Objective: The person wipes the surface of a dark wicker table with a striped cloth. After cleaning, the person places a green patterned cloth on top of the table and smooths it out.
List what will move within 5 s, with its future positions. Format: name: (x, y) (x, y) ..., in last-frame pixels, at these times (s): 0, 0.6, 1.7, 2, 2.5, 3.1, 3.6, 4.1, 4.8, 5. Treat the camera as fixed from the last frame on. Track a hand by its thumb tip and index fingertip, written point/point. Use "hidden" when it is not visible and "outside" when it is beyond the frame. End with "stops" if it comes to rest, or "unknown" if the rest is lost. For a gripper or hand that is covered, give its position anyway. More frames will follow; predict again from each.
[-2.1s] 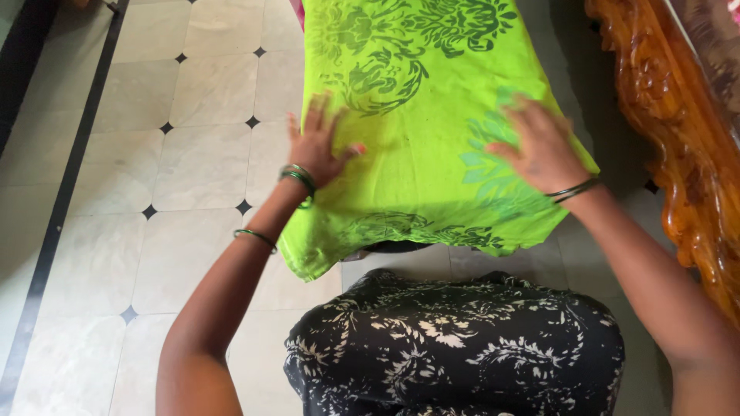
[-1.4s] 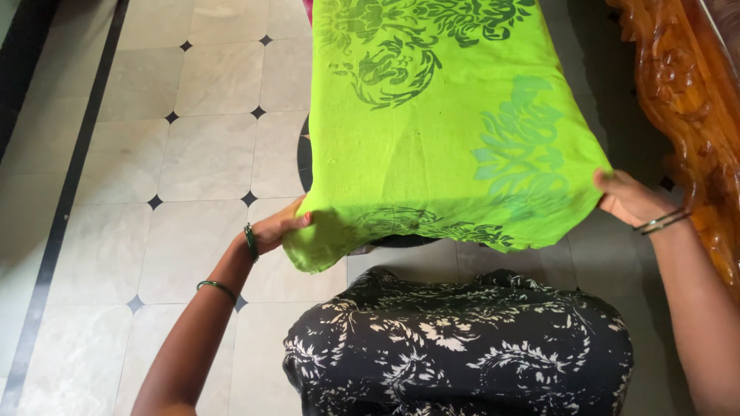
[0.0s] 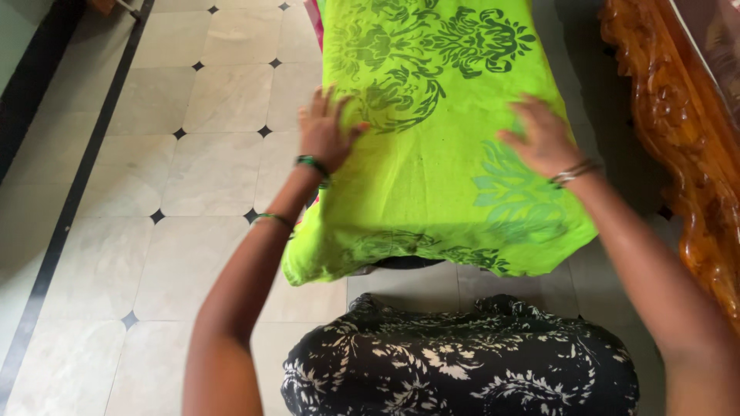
green patterned cloth: (437, 116) (431, 101) (425, 99) (409, 98) (406, 100) (419, 104) (435, 103) (438, 83) (440, 93) (440, 93)
left hand: (360, 131)/(344, 103) (369, 65)/(348, 41) outside (345, 5)/(322, 9) (336, 44)/(314, 32) (307, 36)/(321, 52) outside outside (404, 0)/outside (417, 44)/(406, 18)
right hand: (505, 138)/(516, 109) (486, 65)/(505, 41) outside (465, 87)/(474, 61) (449, 100)/(460, 75) (501, 24)/(516, 42) outside outside outside (466, 21)/outside

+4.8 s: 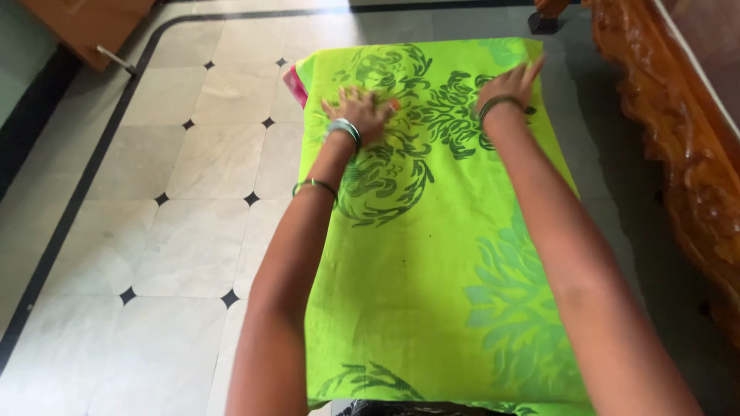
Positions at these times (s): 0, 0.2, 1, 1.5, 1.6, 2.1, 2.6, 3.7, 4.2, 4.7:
green patterned cloth: (434, 196) (432, 206) (441, 224) (440, 242) (442, 244) (450, 261) (435, 218) (429, 201) (413, 210) (410, 208)
left hand: (393, 104)/(372, 83) (405, 158)/(394, 126) (379, 291)/(369, 244) (306, 395)/(293, 318) (299, 386)/(294, 318) (319, 399)/(311, 330) (296, 251)/(293, 260) (413, 206)/(398, 172) (463, 178)/(451, 134) (468, 180)/(454, 136)
right hand: (477, 96)/(490, 74) (462, 132)/(474, 104) (472, 288)/(483, 242) (586, 371)/(587, 356) (586, 376)/(602, 366) (605, 403)/(648, 337) (577, 303)/(600, 286) (524, 205)/(552, 165) (493, 120)/(517, 91) (510, 64)/(508, 55)

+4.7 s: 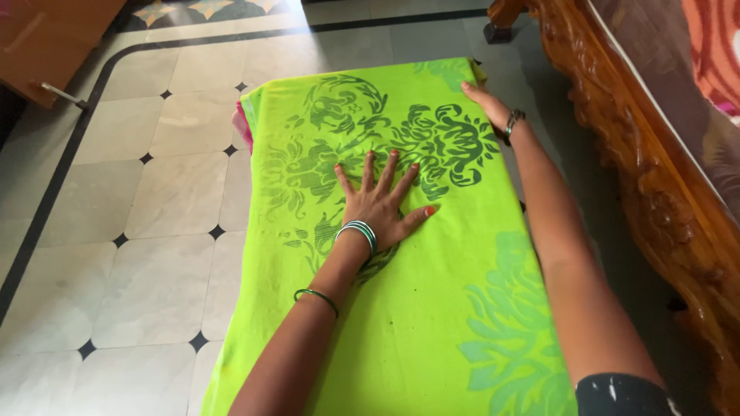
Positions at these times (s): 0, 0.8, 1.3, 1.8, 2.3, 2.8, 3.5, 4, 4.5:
green patterned cloth: (382, 237) (395, 233) (385, 250) (389, 246) (401, 238) (420, 242) (405, 243) (403, 240) (397, 242)
left hand: (432, 210)/(414, 163) (383, 226)/(372, 189) (297, 316)/(282, 275) (337, 342)/(333, 295) (350, 273)/(344, 235) (350, 181)/(341, 151) (355, 105)/(341, 81) (321, 102)/(297, 85) (326, 104)/(307, 87)
right hand: (467, 81)/(465, 70) (520, 231)/(546, 199) (494, 306)/(523, 261) (438, 330)/(455, 279) (387, 271)/(387, 230) (375, 184)/(381, 151) (371, 185)/(373, 152) (355, 161)/(362, 136) (411, 104)/(429, 79)

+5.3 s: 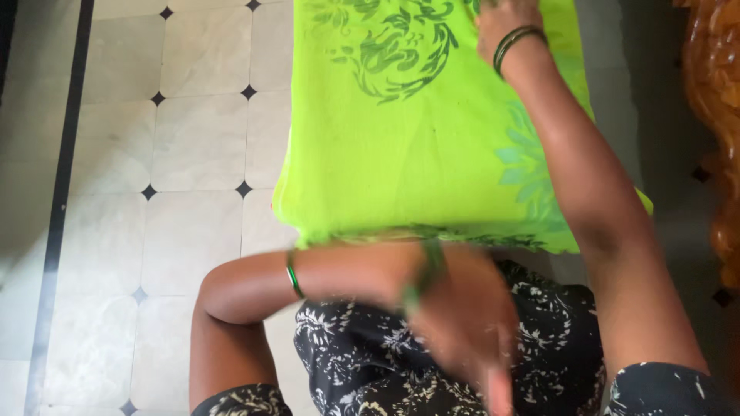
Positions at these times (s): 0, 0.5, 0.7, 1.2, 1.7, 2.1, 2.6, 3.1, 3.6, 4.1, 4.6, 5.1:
green patterned cloth: (434, 75) (434, 75) (434, 75) (434, 75) (439, 113) (445, 111) (450, 112) (431, 62) stops
left hand: (471, 294)/(502, 282) outside/(582, 397) outside outside/(503, 401) (376, 183)/(368, 149) (358, 249)/(332, 203) (320, 263)/(313, 239) (376, 136)/(359, 91) (414, 134)/(405, 82) (416, 113)/(406, 60) (415, 156)/(406, 98) (186, 314)/(164, 238)
right hand: (476, 28)/(485, 13) (443, 103)/(443, 81) (447, 103)/(446, 81) (453, 106)/(452, 86) (400, 177)/(400, 138) (579, 172)/(586, 124) (569, 249)/(582, 233) (514, 119)/(533, 68) (474, 132)/(469, 78) (470, 113)/(466, 63) (481, 152)/(465, 111) (730, 199)/(649, 157)

